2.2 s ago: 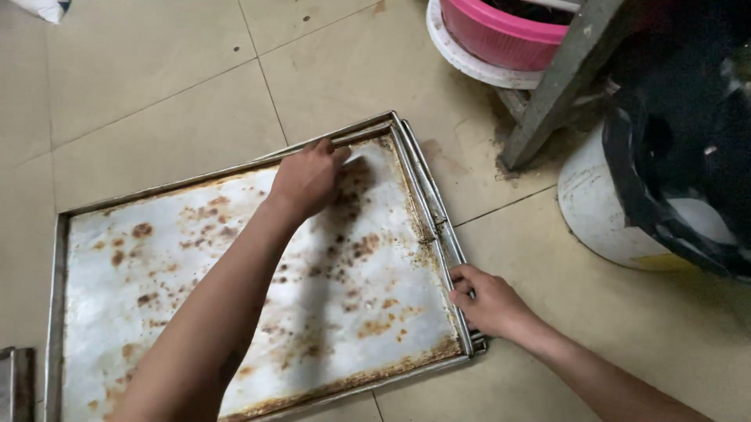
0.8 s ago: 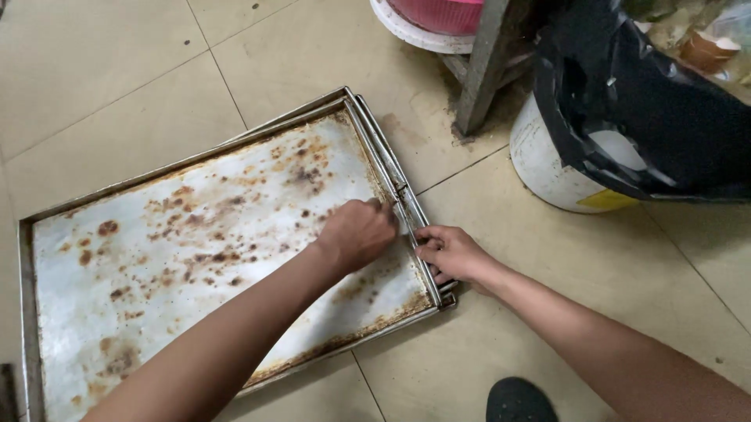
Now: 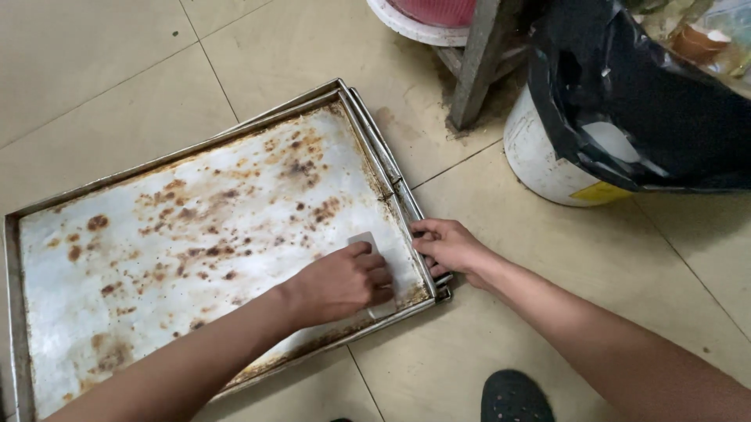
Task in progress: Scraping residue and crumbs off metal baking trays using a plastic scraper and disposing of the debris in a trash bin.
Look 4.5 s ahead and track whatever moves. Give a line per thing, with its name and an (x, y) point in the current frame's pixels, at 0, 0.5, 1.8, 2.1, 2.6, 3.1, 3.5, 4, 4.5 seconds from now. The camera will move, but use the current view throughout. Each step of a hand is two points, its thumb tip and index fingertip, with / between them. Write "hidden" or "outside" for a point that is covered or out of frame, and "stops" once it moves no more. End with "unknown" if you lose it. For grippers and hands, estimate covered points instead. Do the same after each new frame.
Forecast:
white plastic scraper: (372, 270) (389, 280) (329, 266) (329, 270) (270, 267) (256, 269) (498, 126) outside outside
metal baking tray with small rust spots: (217, 249) (217, 249) (144, 283) (140, 282) (68, 314) (50, 335) (152, 280) (206, 233) (206, 233)
left hand: (369, 297)/(379, 286) (374, 280)/(374, 269) (330, 277)/(312, 267) (322, 266)/(304, 255) (252, 256)/(250, 233) (242, 259)/(248, 229) (459, 116)/(463, 79) outside (477, 39)/outside
right hand: (413, 242)/(409, 231) (412, 240)/(408, 228) (358, 260)/(360, 265) (356, 251)/(359, 257) (302, 234)/(315, 244) (312, 219)/(308, 249) (366, 253)/(354, 251) (458, 190)/(434, 199) (379, 192)/(373, 197)

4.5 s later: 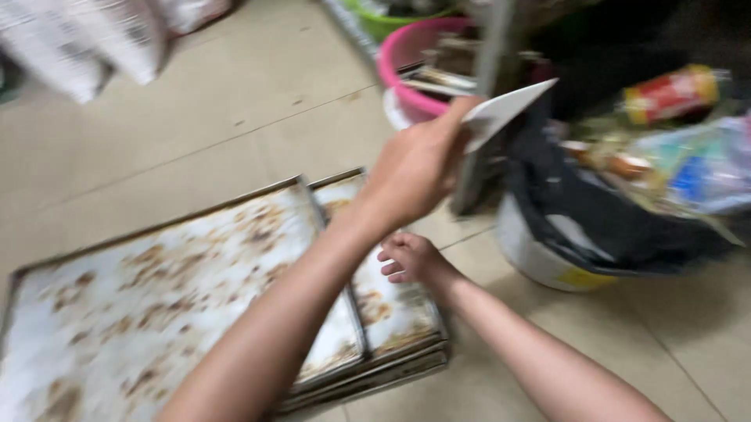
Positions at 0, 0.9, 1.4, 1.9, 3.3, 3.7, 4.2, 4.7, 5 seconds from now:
white plastic scraper: (505, 113) (7, 417) outside outside outside outside outside outside outside
metal baking tray with small rust spots: (176, 305) (149, 327) (82, 316) hidden outside stops
metal baking tray with dark burnt patches: (387, 307) (387, 307) (387, 307) (387, 307) (387, 307) (387, 307) (387, 307) (210, 294) (198, 295)
left hand: (453, 148)/(464, 108) outside outside outside outside outside outside outside outside
right hand: (383, 247)/(378, 252) (357, 290)/(371, 283) (411, 237)/(420, 240) unknown

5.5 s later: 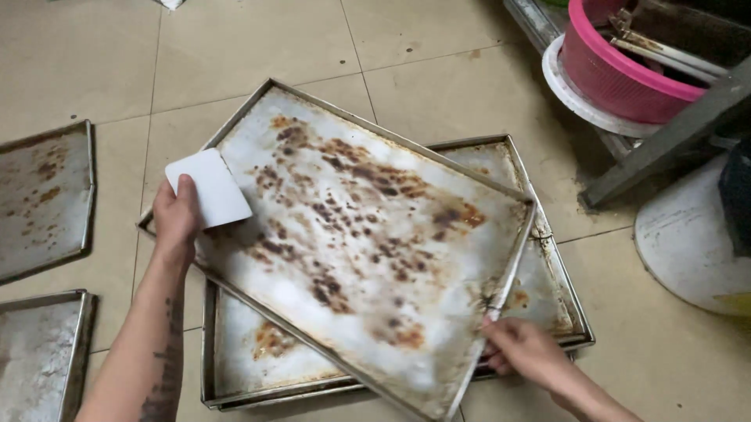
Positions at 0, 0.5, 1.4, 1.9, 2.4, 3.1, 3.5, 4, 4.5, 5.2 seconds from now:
white plastic scraper: (209, 189) (226, 297) (247, 178) (107, 318) (135, 271) (432, 277) (370, 259) (295, 238) (225, 219) hidden
metal baking tray with dark burnt patches: (346, 240) (311, 232) (335, 224) (345, 206) (359, 228) (342, 227) (349, 227) (338, 232) (348, 235) (350, 248)
left hand: (185, 181)/(194, 184) (196, 286)/(210, 284) (222, 164)/(229, 160) (87, 312)/(95, 305) (126, 286)/(115, 283) (403, 292)/(401, 282) (159, 289)/(148, 283) (374, 291)/(369, 272) (244, 236)/(233, 228) (202, 188)/(195, 184)
right hand: (490, 319)/(492, 339) (426, 200)/(431, 189) (326, 373)/(315, 368) (511, 236)/(509, 207) (510, 294)/(514, 249) (499, 295)/(501, 254) (503, 297)/(506, 257) (496, 284)/(500, 252) (502, 260)/(503, 240) (500, 264)/(502, 246)

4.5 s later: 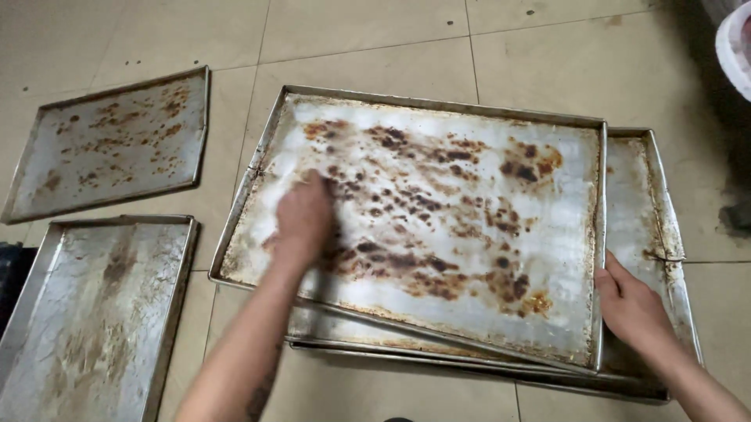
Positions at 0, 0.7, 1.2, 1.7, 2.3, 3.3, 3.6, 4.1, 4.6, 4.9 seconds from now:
white plastic scraper: (310, 176) hidden hidden (348, 97) (394, 103) (566, 287) (461, 126) (480, 265) (468, 266) (495, 282)
metal baking tray with dark burnt patches: (422, 213) (425, 214) (426, 214) (420, 203) (433, 196) (449, 194) (434, 200) (421, 199) (411, 209) (416, 209)
left hand: (324, 195)/(315, 186) (294, 144)/(289, 139) (422, 165)/(417, 154) (347, 112)/(341, 113) (393, 122)/(384, 125) (543, 267)/(564, 255) (457, 146)/(459, 129) (459, 271)/(466, 251) (450, 287)/(446, 270) (502, 252)/(501, 237)
right hand: (600, 272)/(606, 250) (596, 277)/(603, 257) (601, 278)/(608, 257) (597, 284)/(607, 261) (596, 279)/(601, 253) (589, 272)/(593, 247) (580, 275)/(586, 246) (554, 287)/(562, 271) (551, 298)/(548, 311) (559, 293)/(557, 309)

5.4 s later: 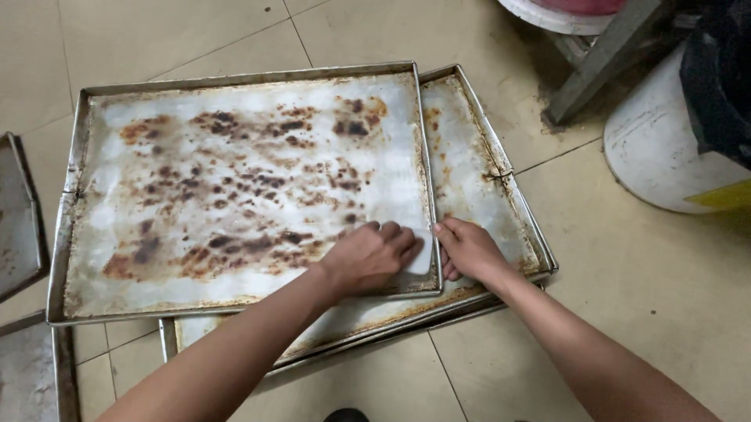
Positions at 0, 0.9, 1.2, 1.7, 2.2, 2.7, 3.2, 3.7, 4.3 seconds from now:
white plastic scraper: (419, 252) (379, 229) (412, 228) (400, 238) (427, 214) outside outside (188, 168) (394, 212)
metal baking tray with dark burnt patches: (252, 190) (253, 168) (256, 166) (253, 187) (254, 190) (308, 148) (308, 148) (308, 148) (280, 190)
left hand: (399, 257)/(411, 237) (381, 243)/(369, 226) (413, 244)/(398, 228) (399, 231)/(399, 213) (426, 207)/(430, 187) outside outside (204, 191)/(184, 182) (391, 240)/(377, 229)
right hand: (436, 228)/(436, 245) (427, 246)/(425, 250) (432, 244)/(430, 248) (435, 244)/(435, 252) (439, 249)/(426, 255) (580, 197)/(552, 190) (565, 198)/(539, 188) (459, 231)/(450, 218) (447, 237)/(433, 235)

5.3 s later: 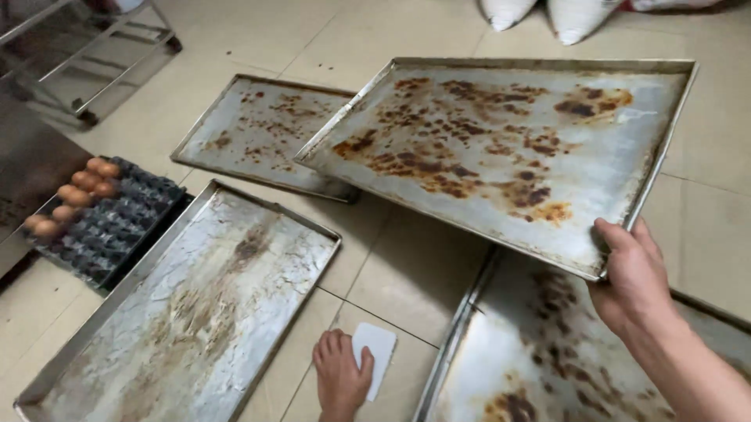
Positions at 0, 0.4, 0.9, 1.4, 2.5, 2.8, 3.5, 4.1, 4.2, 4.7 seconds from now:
white plastic scraper: (373, 358) (401, 340) (390, 344) (366, 332) (433, 329) (415, 312) (324, 342) (368, 356) (372, 348) (375, 343)
metal baking tray with dark burnt patches: (499, 147) (369, 105) (306, 126) (306, 126) (306, 126) (306, 126) (306, 126) (306, 126) (306, 126) hidden
metal baking tray with brown speckles and cracked rim: (563, 358) (563, 358) (563, 358) (563, 358) outside outside outside (415, 161) (382, 138) (284, 81)
left hand: (365, 349)/(348, 339) (380, 341)/(368, 344) (382, 344)/(361, 338) (367, 320)/(347, 313) (424, 311)/(425, 314) (407, 297)/(406, 301) (313, 329)/(309, 337) (357, 344)/(341, 341) (360, 343)/(345, 340) (366, 343)/(347, 345)
right hand: (601, 224)/(602, 207) (428, 139)/(429, 132) (401, 144)/(394, 151) (748, 315)/(724, 305) outside outside outside (548, 212)/(527, 216) (497, 183)/(481, 188) (376, 103)/(374, 107)

